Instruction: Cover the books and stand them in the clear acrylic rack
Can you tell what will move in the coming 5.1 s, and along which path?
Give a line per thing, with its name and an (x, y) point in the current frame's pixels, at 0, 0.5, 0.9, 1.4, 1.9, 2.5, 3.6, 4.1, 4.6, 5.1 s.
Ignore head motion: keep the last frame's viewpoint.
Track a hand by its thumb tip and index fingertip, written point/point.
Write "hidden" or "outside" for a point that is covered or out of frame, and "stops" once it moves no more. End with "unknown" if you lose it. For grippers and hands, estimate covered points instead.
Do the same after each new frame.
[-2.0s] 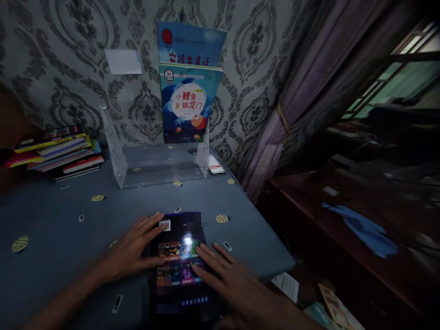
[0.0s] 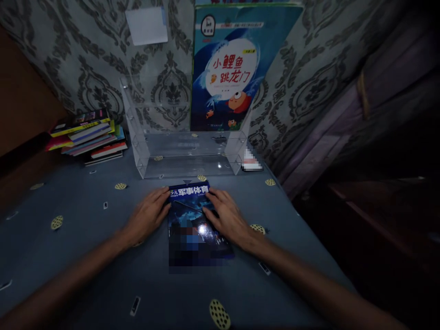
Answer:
left hand: (170, 204)/(172, 193) (173, 202)/(176, 192) (172, 202)/(176, 191) (172, 203)/(178, 190) (174, 199)/(180, 190) (181, 195)/(185, 190) (188, 194)/(196, 190) (201, 193)/(209, 188) (201, 194)/(212, 188) (206, 198)/(215, 192)
right hand: (204, 207)/(201, 194) (204, 207)/(200, 194) (203, 205)/(199, 193) (175, 203)/(173, 189) (176, 204)/(175, 188) (182, 205)/(181, 187) (192, 205)/(191, 187) (204, 204)/(201, 189) (206, 205)/(203, 192) (211, 208)/(206, 197)

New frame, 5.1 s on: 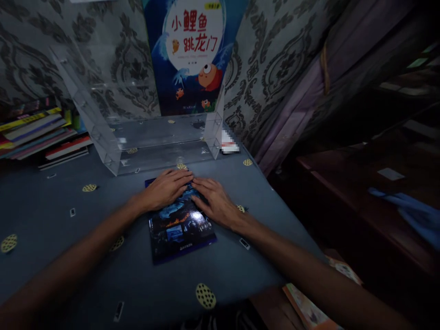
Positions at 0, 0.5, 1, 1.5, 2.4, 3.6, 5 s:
dark blue military magazine: (177, 215) (177, 215) (178, 213) (173, 206) (173, 199) stops
left hand: (186, 187)/(195, 179) (185, 190)/(195, 182) (185, 190)/(195, 182) (183, 186)/(193, 179) (185, 182)/(194, 174) (186, 187)/(196, 181) (187, 206)/(200, 202)
right hand: (191, 197)/(186, 186) (191, 225)/(186, 193) (205, 252)/(190, 197) (198, 240)/(188, 195) (195, 229)/(189, 197) (198, 231)/(188, 200) (201, 228)/(194, 213)

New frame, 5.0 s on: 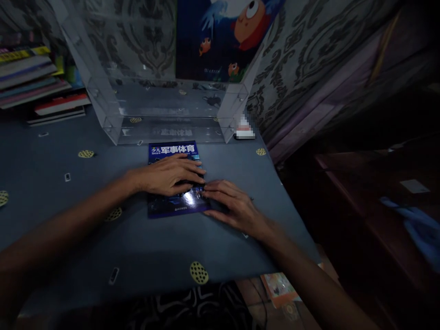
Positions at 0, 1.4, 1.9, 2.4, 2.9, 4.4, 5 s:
left hand: (191, 187)/(205, 185) (180, 187)/(208, 193) (183, 189)/(209, 196) (196, 223)/(209, 207) (200, 227)/(207, 213) (192, 227)/(199, 212) (184, 227)/(195, 212)
right hand: (204, 212)/(198, 195) (210, 215)/(204, 209) (211, 216)/(204, 213) (214, 219)/(209, 219) (216, 219)/(210, 220) (211, 223)/(200, 214) (209, 224)/(200, 216)

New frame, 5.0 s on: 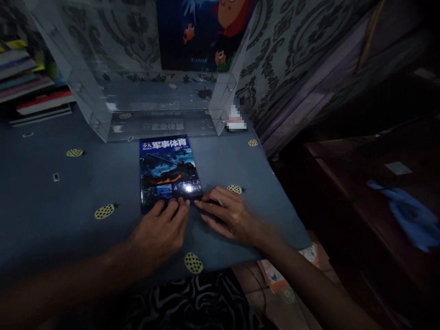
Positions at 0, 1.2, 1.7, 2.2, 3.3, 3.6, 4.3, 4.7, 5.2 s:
dark blue military magazine: (168, 171) (167, 169) (167, 170) (166, 171) (170, 172) (170, 174) (166, 181) (156, 183) (158, 178)
left hand: (178, 219)/(188, 205) (164, 225)/(177, 209) (151, 225)/(167, 209) (142, 230)/(158, 212) (148, 225)/(161, 210) (154, 212)/(160, 198) (156, 213)/(149, 191) (171, 194)/(157, 175) (186, 184)/(181, 175)
right hand: (202, 214)/(193, 207) (201, 215)/(192, 205) (201, 216)/(192, 206) (200, 214)/(192, 207) (158, 160)/(150, 147) (171, 156)/(163, 145) (179, 160)/(177, 148) (200, 155)/(192, 154) (204, 155)/(198, 161)

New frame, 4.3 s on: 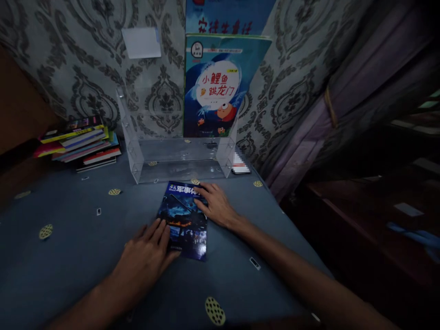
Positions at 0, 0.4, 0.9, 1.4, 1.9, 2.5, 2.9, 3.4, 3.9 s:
dark blue military magazine: (184, 217) (176, 219) (178, 214) (178, 216) (180, 214) (181, 214) (179, 217) (177, 220) (176, 220)
left hand: (176, 248)/(170, 227) (190, 230)/(177, 212) (202, 221)/(197, 213) (209, 216)/(202, 213) (211, 213)/(205, 213) (210, 213)/(205, 215) (210, 215)/(206, 215) (205, 220)/(207, 211) (194, 220)/(199, 205)
right hand: (195, 199)/(193, 188) (213, 195)/(206, 194) (216, 195)/(211, 200) (217, 196)/(214, 203) (223, 196)/(220, 205) (227, 195)/(219, 198) (220, 204)/(216, 208) (217, 212)/(216, 216) (205, 218)/(200, 203)

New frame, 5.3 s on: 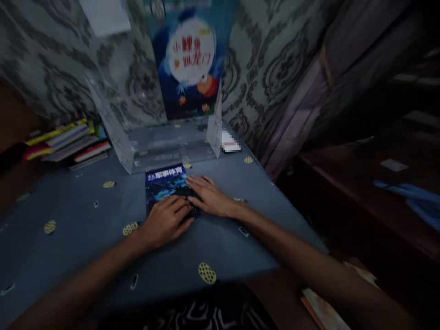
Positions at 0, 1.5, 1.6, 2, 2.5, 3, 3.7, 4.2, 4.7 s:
dark blue military magazine: (169, 193) (171, 199) (172, 198) (177, 182) (187, 183) (185, 155) (196, 81) (197, 98) (197, 106)
left hand: (192, 216)/(192, 210) (152, 170)/(154, 169) (154, 167)/(157, 169) (148, 142)/(158, 138) (176, 177)/(166, 150) (162, 163)/(166, 134) (168, 98)/(166, 74) (176, 108)/(173, 90) (174, 108)/(170, 113)
right hand: (188, 197)/(182, 181) (173, 198)/(178, 177) (175, 190)/(183, 171) (187, 159)/(194, 141) (199, 181)/(208, 152) (209, 153)/(204, 132) (219, 84)/(217, 64) (218, 94)/(215, 79) (219, 98)/(216, 83)

